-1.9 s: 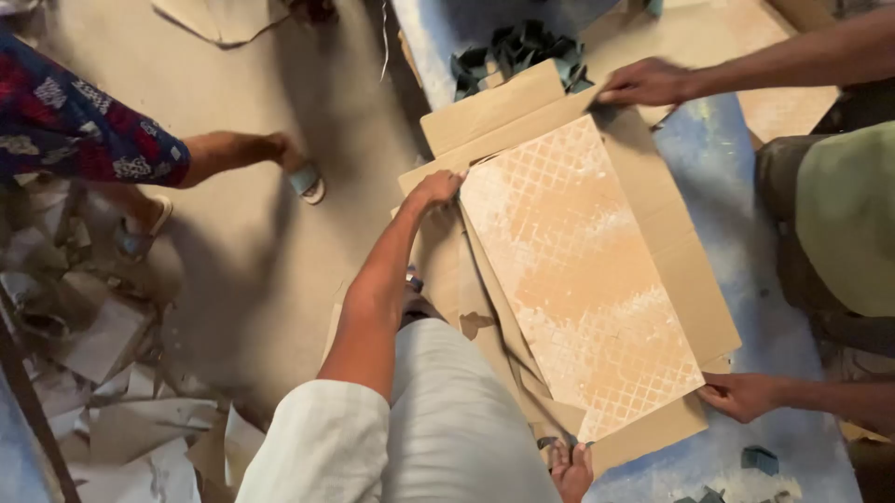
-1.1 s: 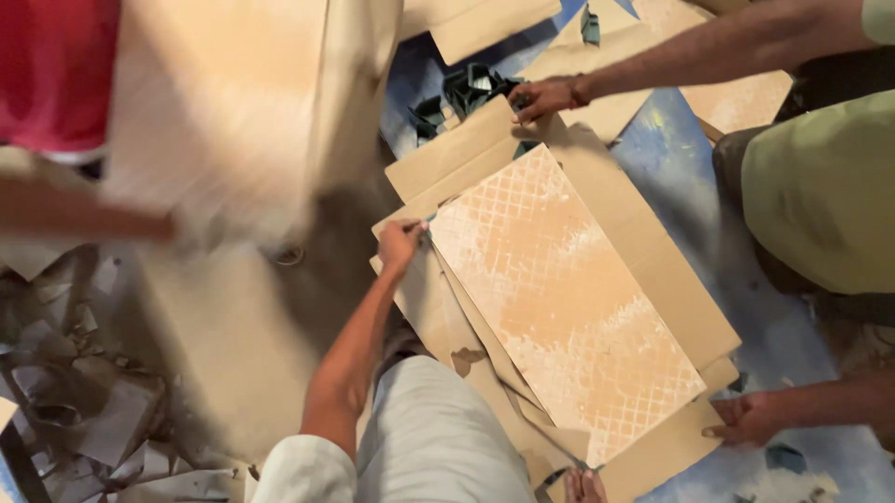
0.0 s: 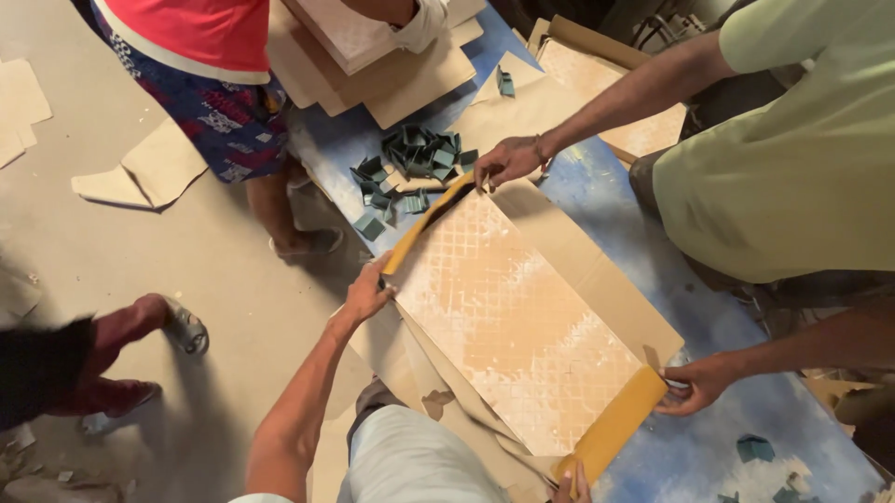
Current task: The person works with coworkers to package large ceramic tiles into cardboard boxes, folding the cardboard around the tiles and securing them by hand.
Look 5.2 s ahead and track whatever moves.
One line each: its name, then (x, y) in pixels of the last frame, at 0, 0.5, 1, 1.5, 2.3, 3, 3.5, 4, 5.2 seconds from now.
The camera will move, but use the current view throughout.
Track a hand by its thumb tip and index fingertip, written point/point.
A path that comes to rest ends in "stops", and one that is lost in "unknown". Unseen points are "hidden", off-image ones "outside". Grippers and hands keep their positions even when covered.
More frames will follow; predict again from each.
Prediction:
cardboard box with yellow outside: (510, 324) (505, 323) (500, 322) (502, 330) (506, 331) (499, 350) (487, 340) (510, 360) (630, 304)
left hand: (395, 288)/(389, 251) (373, 277)/(373, 263) (376, 275)/(375, 264) (372, 290)/(381, 263) (384, 279)/(366, 290) (381, 275)/(372, 267) (392, 399)/(416, 371) (386, 398)/(413, 373) (479, 458)/(478, 442)
right hand: (565, 473)/(578, 460) (561, 476)/(575, 460) (559, 478)/(574, 463) (558, 482)/(570, 467) (569, 483)/(556, 483) outside outside/(544, 489) outside outside

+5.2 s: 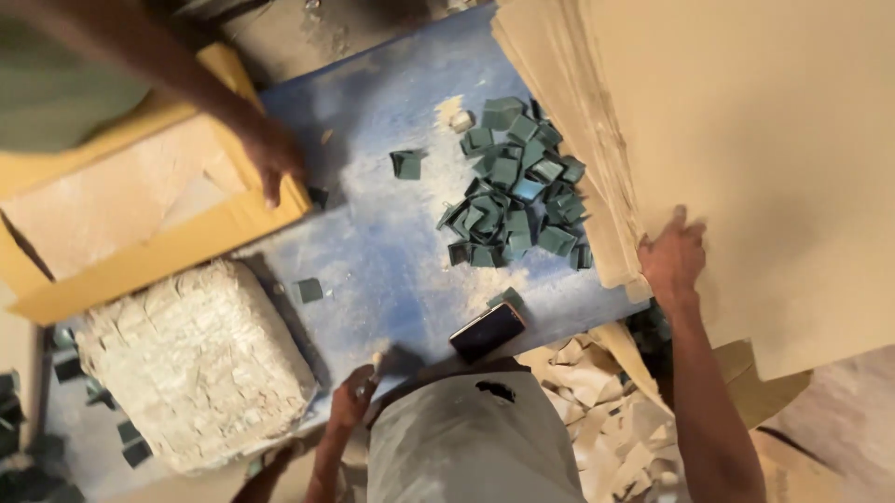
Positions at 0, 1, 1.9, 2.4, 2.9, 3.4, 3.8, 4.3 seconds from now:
cardboard box with yellow outside: (748, 175) outside outside outside outside (189, 376) (204, 376) (157, 343)
left hand: (377, 380)/(370, 367) (319, 374)/(345, 350) (308, 408)/(317, 397) (302, 390)/(307, 407) (279, 394)/(296, 415) (279, 405)/(273, 429) (339, 388)/(320, 405) (351, 334)/(328, 348)
right hand: (642, 239)/(684, 207) (373, 441)/(387, 384) (314, 370)/(293, 338) (313, 378)/(284, 342) (310, 399)/(272, 356) (445, 399)/(446, 371) (509, 260)/(510, 241) (422, 238)/(431, 242)

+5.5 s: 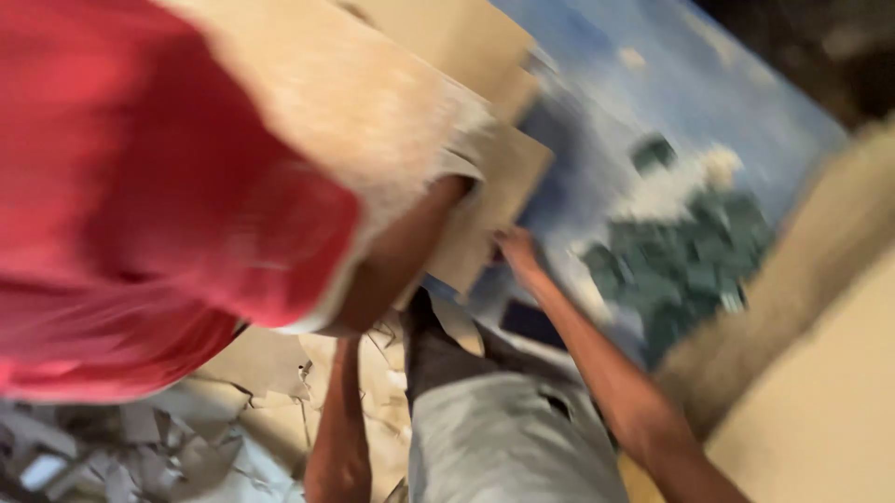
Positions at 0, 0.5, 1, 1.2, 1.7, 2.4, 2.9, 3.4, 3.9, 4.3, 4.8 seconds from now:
cardboard box with yellow outside: (441, 112) (308, 72) stops
green plastic corner protector: hidden hidden hidden hidden (615, 293) (449, 257) (190, 82) (207, 90) (209, 74) (204, 110) (209, 77)
green plastic corner protector: hidden hidden (626, 277) (641, 284) (649, 297) (551, 249) (535, 251) (526, 249) (524, 242) (523, 249) (515, 257)
left hand: (345, 298)/(337, 285) (405, 349)/(401, 329) (508, 323)/(504, 297) (551, 310)/(549, 277) (618, 293)/(615, 279) (439, 262)/(436, 256) (192, 82)/(184, 88) (207, 89)/(221, 104) (206, 68)/(214, 84) (200, 111)/(208, 110) (203, 80)/(211, 80)
right hand: (491, 227)/(484, 232) (598, 277)/(613, 268) (616, 276)/(621, 267) (636, 286)/(635, 269) (646, 295)/(644, 283) (554, 247)/(550, 249) (539, 239)/(534, 247) (534, 243)/(533, 246) (530, 238)/(530, 240) (529, 241)/(529, 243) (521, 251)/(523, 252)

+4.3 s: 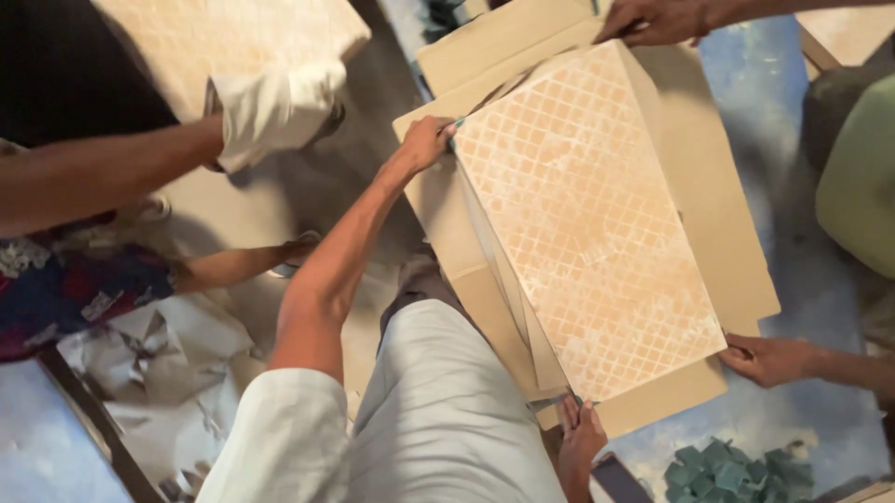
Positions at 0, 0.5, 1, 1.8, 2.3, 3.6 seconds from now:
cardboard box with yellow outside: (587, 224) (587, 224) (610, 230) (609, 233) (598, 234) (583, 259)
green plastic corner protector: (456, 126) (481, 107) (467, 113) hidden hidden hidden
left hand: (455, 127)/(456, 126) (477, 107)/(478, 107) (472, 112)/(460, 120) (466, 137)/(497, 97) (476, 132)/(459, 110) (500, 344)/(538, 320)
right hand: (591, 404)/(583, 397) (577, 403)/(571, 398) (573, 405)/(569, 400) (565, 393)/(583, 391) (549, 394)/(571, 388) (558, 405)/(546, 386)

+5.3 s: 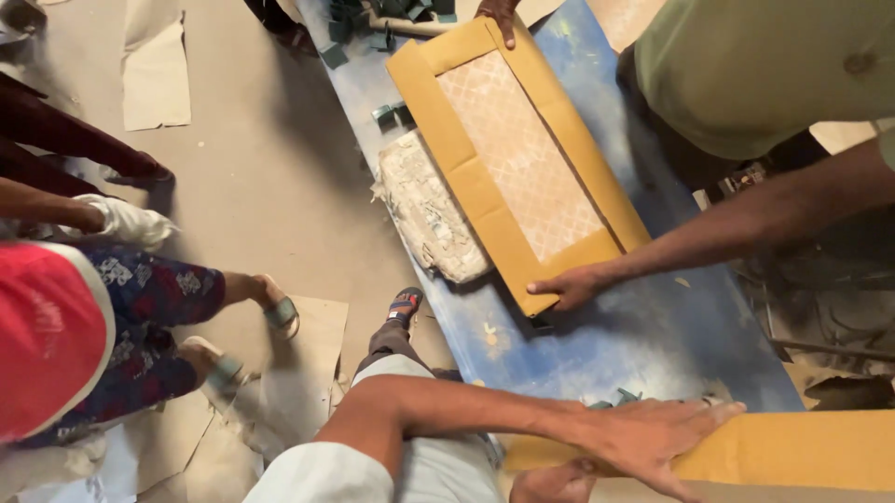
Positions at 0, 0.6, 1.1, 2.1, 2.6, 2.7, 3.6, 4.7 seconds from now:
cardboard box with yellow outside: (727, 461) (721, 313) (553, 167) (470, 157) (465, 153) (401, 146) (388, 185) (429, 195)
left hand: outside/(739, 414) (573, 283)/(570, 296) (399, 248)/(423, 250) (360, 258)/(393, 250) (323, 247)/(351, 247) (288, 248)/(314, 247) (282, 236)/(314, 248) (311, 242)/(309, 257)

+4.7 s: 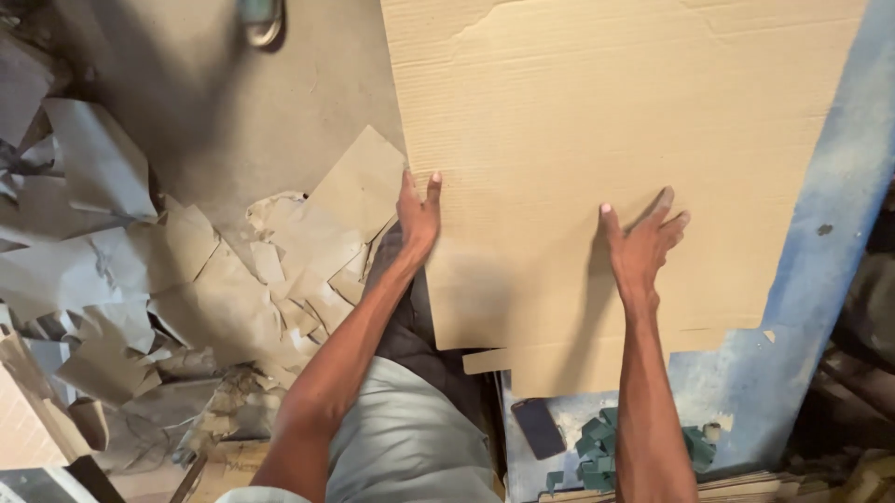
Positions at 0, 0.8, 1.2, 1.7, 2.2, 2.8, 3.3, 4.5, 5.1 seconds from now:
cardboard box with yellow outside: (615, 161) (636, 177) (586, 210) (669, 113) (656, 133) stops
green plastic corner protector: hidden hidden hidden hidden hidden hidden (544, 408) (416, 280) outside
green plastic corner protector: hidden hidden hidden hidden hidden (595, 392) (553, 422) (492, 273) (471, 267)
left hand: (437, 172)/(424, 167) (446, 93)/(444, 84) (467, 257)/(447, 224) (449, 252)/(446, 209) (413, 320)/(423, 299) (477, 373)/(482, 349) (542, 419)/(541, 394) (418, 277)/(431, 271) outside
right hand: (603, 211)/(670, 195) (588, 218)/(665, 203) (582, 232)/(648, 207) (501, 442)/(509, 426) (579, 433)/(594, 430) (591, 392)/(602, 391) (544, 418)/(553, 416) (503, 272)/(497, 257) (486, 273)/(480, 255)

